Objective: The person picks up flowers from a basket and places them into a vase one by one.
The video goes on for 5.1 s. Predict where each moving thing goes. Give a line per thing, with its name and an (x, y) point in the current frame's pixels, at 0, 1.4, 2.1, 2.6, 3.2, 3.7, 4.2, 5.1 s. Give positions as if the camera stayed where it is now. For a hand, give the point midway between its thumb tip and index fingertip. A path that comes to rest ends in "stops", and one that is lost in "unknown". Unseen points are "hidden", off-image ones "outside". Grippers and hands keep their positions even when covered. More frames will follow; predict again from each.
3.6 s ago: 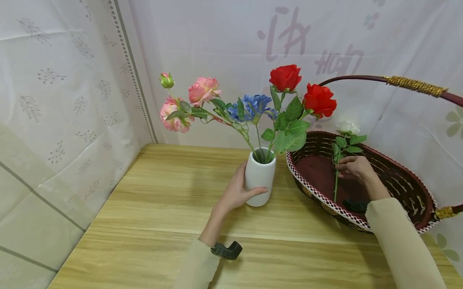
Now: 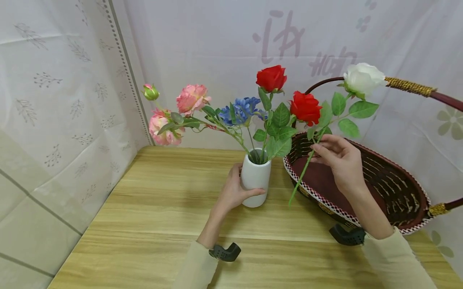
white rose with leafy stem: (332, 122) (361, 108) (347, 124) (333, 136) (321, 146) (317, 148) (313, 148) (310, 145)
right hand: (313, 144) (327, 120) (301, 135) (289, 142) (280, 150) (278, 152) (275, 154) (271, 157)

